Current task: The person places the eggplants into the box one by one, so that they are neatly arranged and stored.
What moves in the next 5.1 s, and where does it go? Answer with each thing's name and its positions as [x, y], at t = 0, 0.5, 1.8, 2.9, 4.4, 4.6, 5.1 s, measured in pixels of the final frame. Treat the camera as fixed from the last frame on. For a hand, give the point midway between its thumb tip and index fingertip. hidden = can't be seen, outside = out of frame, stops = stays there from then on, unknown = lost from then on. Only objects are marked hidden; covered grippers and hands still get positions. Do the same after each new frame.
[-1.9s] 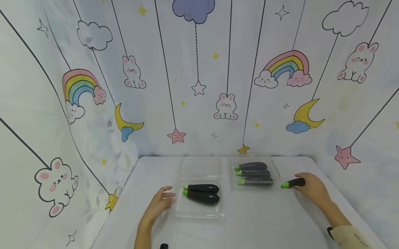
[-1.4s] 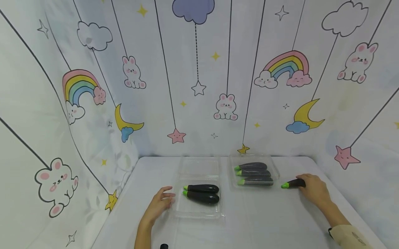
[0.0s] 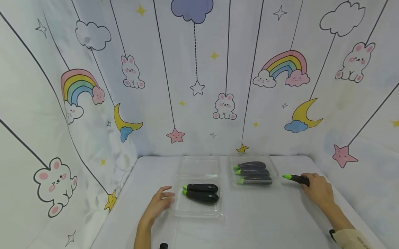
dark purple eggplant with green stem: [299, 180] [299, 176] [293, 172] [281, 173] [263, 180] [260, 180] [254, 178]
right hand: [305, 182] [305, 178] [296, 174] [284, 176] [265, 181] [263, 181] [256, 179]

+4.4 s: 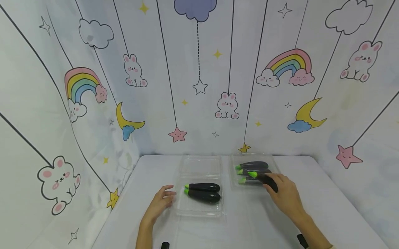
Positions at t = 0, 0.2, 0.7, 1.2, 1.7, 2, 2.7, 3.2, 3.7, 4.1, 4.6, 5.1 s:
dark purple eggplant with green stem: [266, 180] [263, 180] [257, 178] [250, 178] [242, 178] [238, 179] [230, 180] [222, 181] [213, 183] [205, 186] [199, 194] [198, 200]
right hand: [267, 181] [265, 181] [258, 180] [251, 180] [244, 180] [239, 181] [231, 181] [223, 182] [214, 185] [207, 188] [201, 196] [202, 201]

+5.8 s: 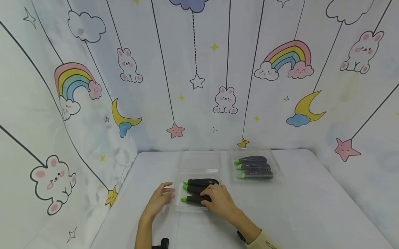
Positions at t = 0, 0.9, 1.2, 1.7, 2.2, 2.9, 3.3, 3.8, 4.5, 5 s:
left hand: [173, 189] [173, 190] [173, 190] [171, 186] [173, 173] [178, 171] stops
right hand: [202, 200] [203, 196] [208, 187] [219, 174] [223, 167] [222, 168] [222, 171] stops

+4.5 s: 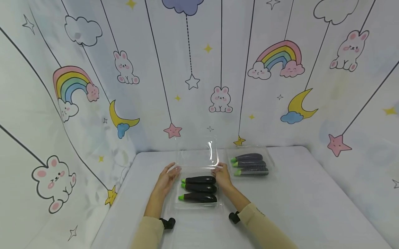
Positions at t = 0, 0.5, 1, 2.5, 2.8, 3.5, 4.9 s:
clear plastic clamshell box: [197, 178] [197, 177] [197, 179] [196, 186] [197, 186] [195, 188] [195, 189]
left hand: [176, 167] [175, 168] [175, 169] [174, 171] [172, 170] [166, 182] [170, 204]
right hand: [218, 168] [218, 169] [218, 169] [222, 170] [223, 174] [224, 185] [222, 204]

